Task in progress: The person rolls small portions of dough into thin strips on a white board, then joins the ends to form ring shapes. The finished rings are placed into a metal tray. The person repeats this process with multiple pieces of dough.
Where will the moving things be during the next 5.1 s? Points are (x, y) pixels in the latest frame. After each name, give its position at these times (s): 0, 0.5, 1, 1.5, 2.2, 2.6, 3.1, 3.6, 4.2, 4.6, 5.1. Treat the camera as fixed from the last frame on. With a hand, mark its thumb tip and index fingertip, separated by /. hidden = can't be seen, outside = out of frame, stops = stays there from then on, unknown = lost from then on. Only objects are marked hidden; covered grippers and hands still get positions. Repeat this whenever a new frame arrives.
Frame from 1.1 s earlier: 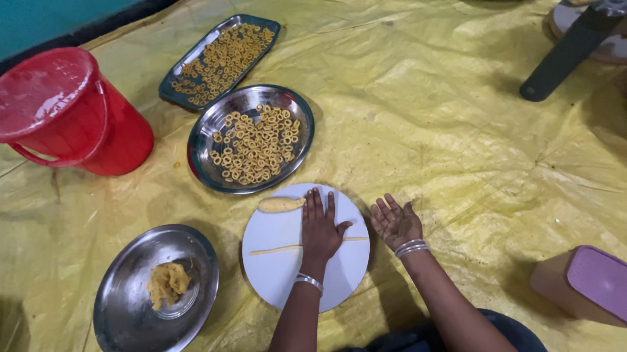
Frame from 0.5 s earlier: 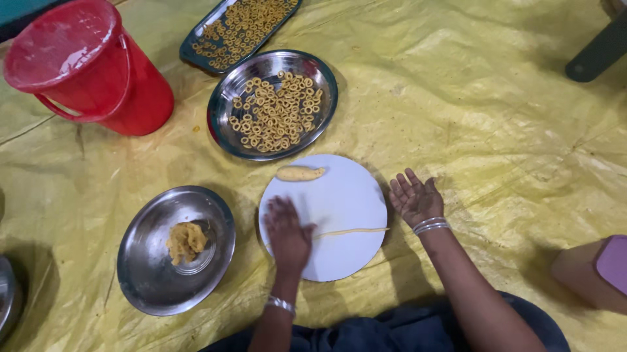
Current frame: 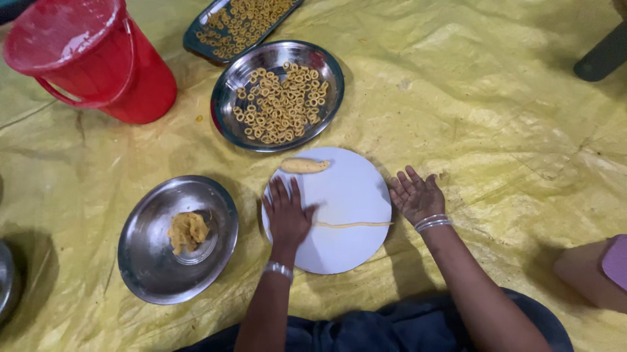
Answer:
thin dough strip: (328, 225) (337, 224) (331, 225) (330, 223) (335, 226) (335, 227) (308, 217) (302, 219) (337, 212) (332, 215) (334, 222)
left hand: (317, 202)/(291, 176) (325, 232)/(302, 203) (309, 224)/(276, 204) (311, 202)/(287, 179) (336, 219)/(337, 222) (331, 226)/(332, 228) (314, 177)/(312, 174) (317, 228)/(317, 214) (350, 208)/(345, 198) (331, 204)/(321, 187) (345, 240)/(326, 205)

